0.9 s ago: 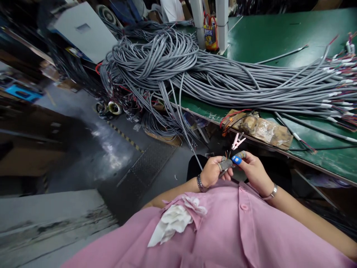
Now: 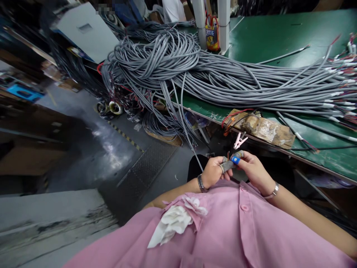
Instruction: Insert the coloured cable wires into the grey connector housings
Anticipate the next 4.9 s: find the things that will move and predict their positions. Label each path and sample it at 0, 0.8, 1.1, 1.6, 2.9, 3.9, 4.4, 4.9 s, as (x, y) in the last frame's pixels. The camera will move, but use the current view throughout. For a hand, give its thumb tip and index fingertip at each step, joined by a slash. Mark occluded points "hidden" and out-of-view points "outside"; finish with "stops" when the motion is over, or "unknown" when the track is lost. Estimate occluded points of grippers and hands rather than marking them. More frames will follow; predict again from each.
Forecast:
grey cable with coloured wire ends: (227, 165) (228, 159) (230, 155) (230, 157) (228, 157) (229, 161) (230, 157) (229, 160)
left hand: (233, 163)/(231, 170) (233, 161)/(232, 165) (235, 157)/(236, 161) (234, 158)/(234, 162) (234, 158)/(232, 161) (235, 160)/(231, 165) (235, 156)/(233, 162) (233, 159)/(231, 164)
right hand: (233, 159)/(234, 160) (251, 137)/(238, 145) (249, 134)/(236, 143) (250, 134)/(237, 140) (250, 133)/(235, 140) (247, 136)/(241, 142) (248, 136)/(240, 144) (252, 136)/(239, 143)

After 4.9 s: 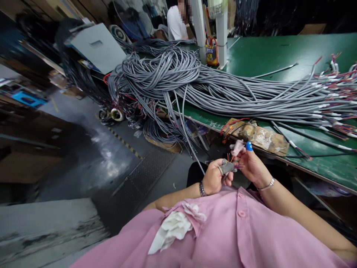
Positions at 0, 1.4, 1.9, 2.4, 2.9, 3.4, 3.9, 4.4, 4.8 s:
right hand: (248, 144)/(237, 150) (233, 164)/(234, 166) (245, 143)/(236, 149) (246, 142)/(236, 147) (246, 142)/(237, 150) (246, 144)/(238, 151) (247, 140)/(235, 146) (244, 144)/(236, 149) (235, 159)/(235, 161)

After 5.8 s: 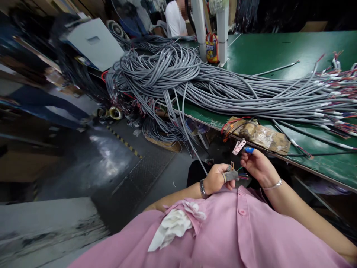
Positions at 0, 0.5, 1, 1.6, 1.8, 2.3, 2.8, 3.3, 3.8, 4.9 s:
grey cable with coloured wire ends: (231, 174) (227, 170) (229, 172) (224, 165) (225, 163) (230, 163) (227, 165) (229, 162) (227, 169) (231, 170)
left hand: (238, 172)/(234, 178) (234, 168)/(231, 174) (237, 172)/(233, 178) (228, 162)/(228, 169) (230, 159)/(229, 165) (236, 161)/(234, 166) (232, 164)/(230, 170) (234, 161)/(234, 165) (233, 167)/(230, 174) (240, 172)/(237, 177)
right hand: (245, 152)/(246, 153) (233, 163)/(236, 166) (234, 167)/(233, 167) (244, 150)/(242, 155) (251, 140)/(236, 148) (246, 140)/(238, 149) (244, 143)/(237, 148) (244, 141)/(235, 146) (244, 155)/(238, 161) (234, 163)/(234, 165)

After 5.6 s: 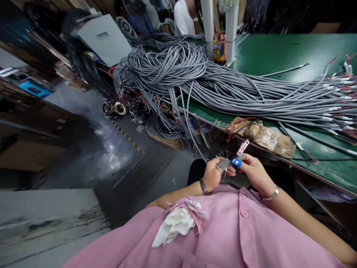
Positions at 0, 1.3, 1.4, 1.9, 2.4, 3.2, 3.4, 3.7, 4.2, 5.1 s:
grey cable with coloured wire ends: (224, 164) (234, 164) (234, 163) (234, 163) (231, 169) (229, 166) (232, 170) (229, 166) (231, 163) (231, 166)
left hand: (228, 161)/(231, 164) (241, 164)/(241, 171) (240, 164)/(240, 171) (241, 163)/(240, 170) (237, 167)/(235, 175) (234, 164)/(235, 172) (239, 169)/(237, 177) (233, 164)/(234, 171) (238, 160)/(239, 167) (236, 166)/(236, 172)
right hand: (234, 161)/(238, 164) (250, 143)/(243, 151) (250, 142)/(242, 151) (250, 143)/(242, 152) (246, 159)/(241, 162) (239, 163)/(241, 164) (238, 163)/(240, 164) (239, 163)/(242, 166) (252, 144)/(241, 152) (247, 145)/(242, 150)

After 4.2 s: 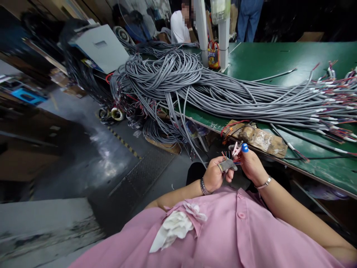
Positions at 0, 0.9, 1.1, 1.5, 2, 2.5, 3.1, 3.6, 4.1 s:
grey cable with coloured wire ends: (226, 164) (226, 167) (226, 164) (227, 163) (228, 171) (226, 168) (224, 168) (227, 164) (228, 165)
left hand: (232, 161)/(234, 168) (231, 166)/(231, 173) (231, 164)/(231, 169) (233, 163)/(232, 169) (234, 171)/(233, 178) (232, 166)/(232, 173) (229, 166)/(230, 173) (233, 163)/(235, 170) (234, 164)/(235, 170)
right hand: (245, 145)/(235, 154) (241, 146)/(237, 151) (244, 144)/(235, 151) (243, 144)/(235, 150) (236, 164)/(238, 167) (238, 165)/(236, 168) (233, 162)/(235, 164) (244, 146)/(237, 153) unknown

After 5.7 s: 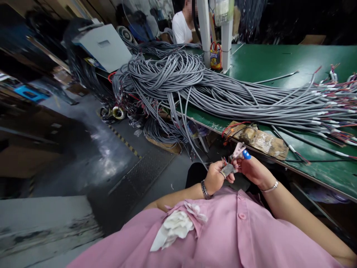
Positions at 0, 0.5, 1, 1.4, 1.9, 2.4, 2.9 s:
right hand: (242, 153)/(236, 159) (236, 162)/(234, 163) (233, 163)/(233, 167) (240, 156)/(241, 161) (246, 147)/(237, 155) (250, 144)/(235, 153) (244, 145)/(239, 152)

